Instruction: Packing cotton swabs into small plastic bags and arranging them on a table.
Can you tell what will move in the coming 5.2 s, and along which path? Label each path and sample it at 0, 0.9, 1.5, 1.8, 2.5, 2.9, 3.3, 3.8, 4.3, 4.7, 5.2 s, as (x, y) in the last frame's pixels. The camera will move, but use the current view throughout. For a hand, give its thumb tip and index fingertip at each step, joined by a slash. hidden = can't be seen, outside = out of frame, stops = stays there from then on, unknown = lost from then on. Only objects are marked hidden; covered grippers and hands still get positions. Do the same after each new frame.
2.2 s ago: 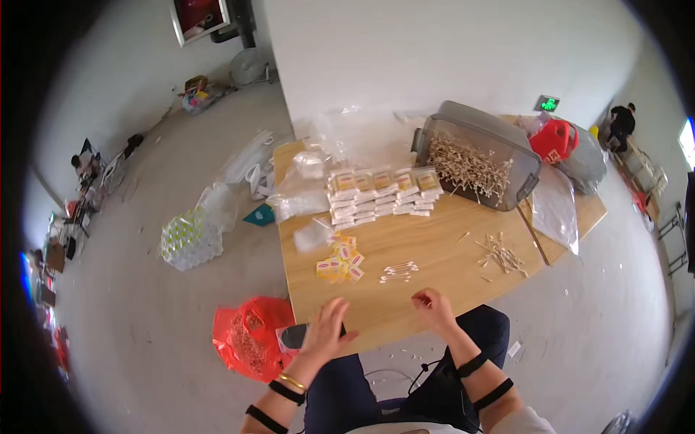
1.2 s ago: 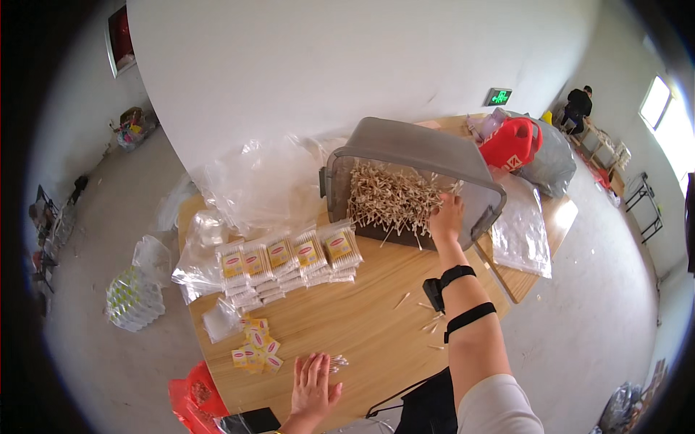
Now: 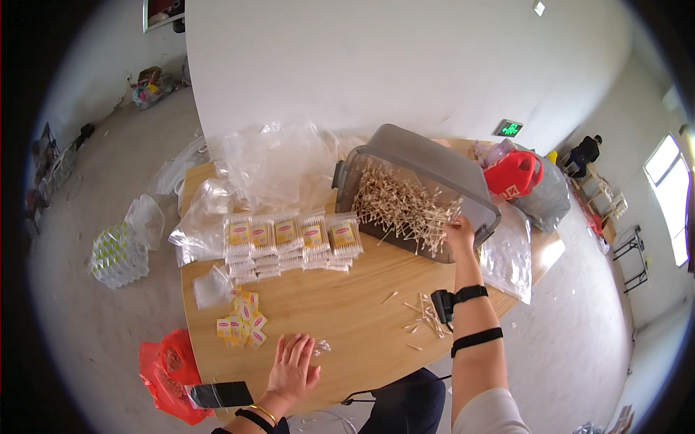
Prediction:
large bunch of cotton swabs: (450, 220) (318, 325) (318, 325) (318, 325) (320, 329) (326, 332) (319, 340) (310, 340) (308, 340) (310, 341) (306, 332)
left hand: (319, 370)/(311, 341) (324, 365)/(318, 338) (323, 365)/(317, 338) (324, 366)/(318, 340) (327, 366)/(321, 338) (331, 346)/(309, 308) (328, 353)/(310, 316) (289, 328)/(293, 316) (259, 332)/(257, 331) (302, 319)/(302, 315) (314, 350)/(300, 314)
right hand: (445, 224)/(448, 221) (366, 307)/(368, 297) (386, 275)/(391, 274) (364, 271)/(367, 265) (337, 305)/(334, 304) (353, 312)/(347, 307) (340, 312)/(333, 306) (335, 326)/(327, 319) (338, 329)/(339, 327) (339, 327)/(339, 324) (331, 317)/(328, 307)

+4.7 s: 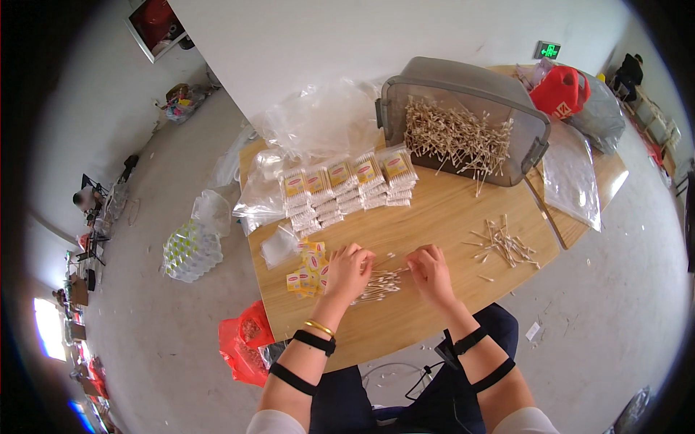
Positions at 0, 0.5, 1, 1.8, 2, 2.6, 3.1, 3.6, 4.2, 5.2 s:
left hand: (370, 263)/(371, 260) (385, 295)/(368, 259) (395, 294)/(362, 260) (396, 297)/(365, 259) (399, 311)/(372, 272) (396, 288)/(368, 248) (398, 295)/(370, 261) (384, 281)/(356, 249) (383, 283)/(368, 257) (401, 297)/(374, 261)
right hand: (408, 266)/(406, 262) (398, 256)/(393, 246) (410, 255)/(410, 245) unknown

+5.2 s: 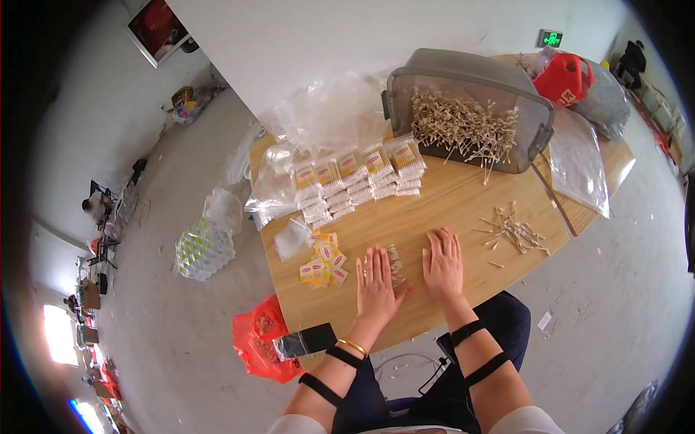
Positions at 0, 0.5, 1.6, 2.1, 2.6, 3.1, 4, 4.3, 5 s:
large bunch of cotton swabs: (389, 267) (385, 256) (384, 250) (382, 253) (380, 256) (379, 256) (381, 258) (379, 253) hidden
left hand: (412, 286)/(385, 251) (409, 270)/(377, 236) (404, 263)/(373, 232) unknown

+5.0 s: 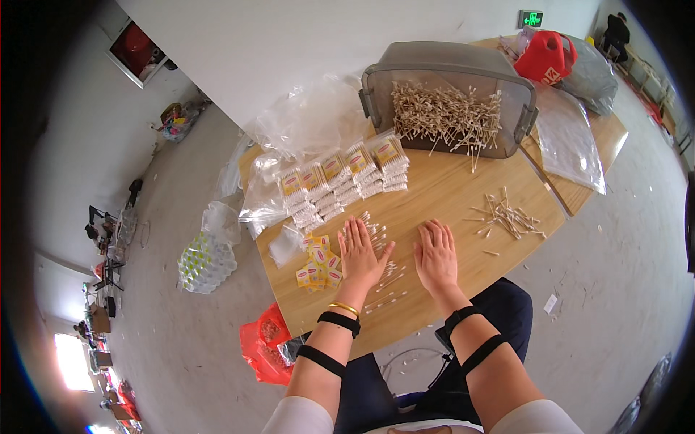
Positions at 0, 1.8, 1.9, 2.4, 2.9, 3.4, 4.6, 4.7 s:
right hand: (417, 244)/(422, 226) (410, 265)/(406, 241) (417, 262)/(415, 237) (427, 258)/(429, 236) stops

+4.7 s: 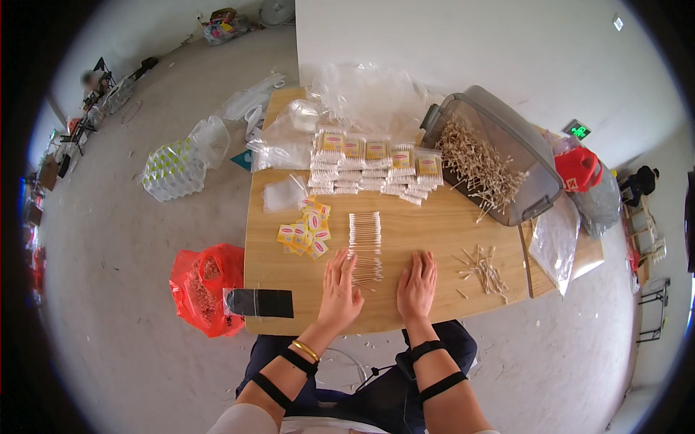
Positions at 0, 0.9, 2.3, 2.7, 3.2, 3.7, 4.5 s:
left hand: (353, 290)/(351, 252) (360, 286)/(350, 259) (360, 265)/(358, 264) stops

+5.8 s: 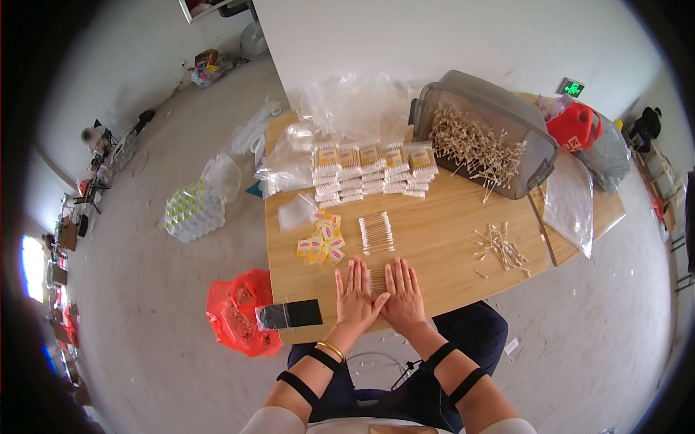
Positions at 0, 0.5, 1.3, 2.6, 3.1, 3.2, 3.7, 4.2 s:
small bunch of cotton swabs: (378, 282) (379, 280) (378, 281) (313, 308) (295, 311) (293, 312) (286, 313) (283, 314)
yellow paper label: hidden hidden (262, 260) (312, 305) (293, 308) (292, 309) (286, 312) (282, 313)
left hand: (389, 293)/(361, 262) (357, 280)/(340, 254) (260, 259)/(259, 261) (297, 313)/(286, 314) (294, 312)/(288, 315) (293, 312)/(288, 315) (269, 303)/(278, 313) (261, 292)/(255, 286)
right hand: (377, 296)/(390, 265) (372, 296)/(390, 262) (373, 299)/(390, 264) (312, 324)/(322, 289) (297, 331)/(305, 296) (288, 331)/(295, 297) (294, 333)/(301, 295) (389, 260)/(394, 240)

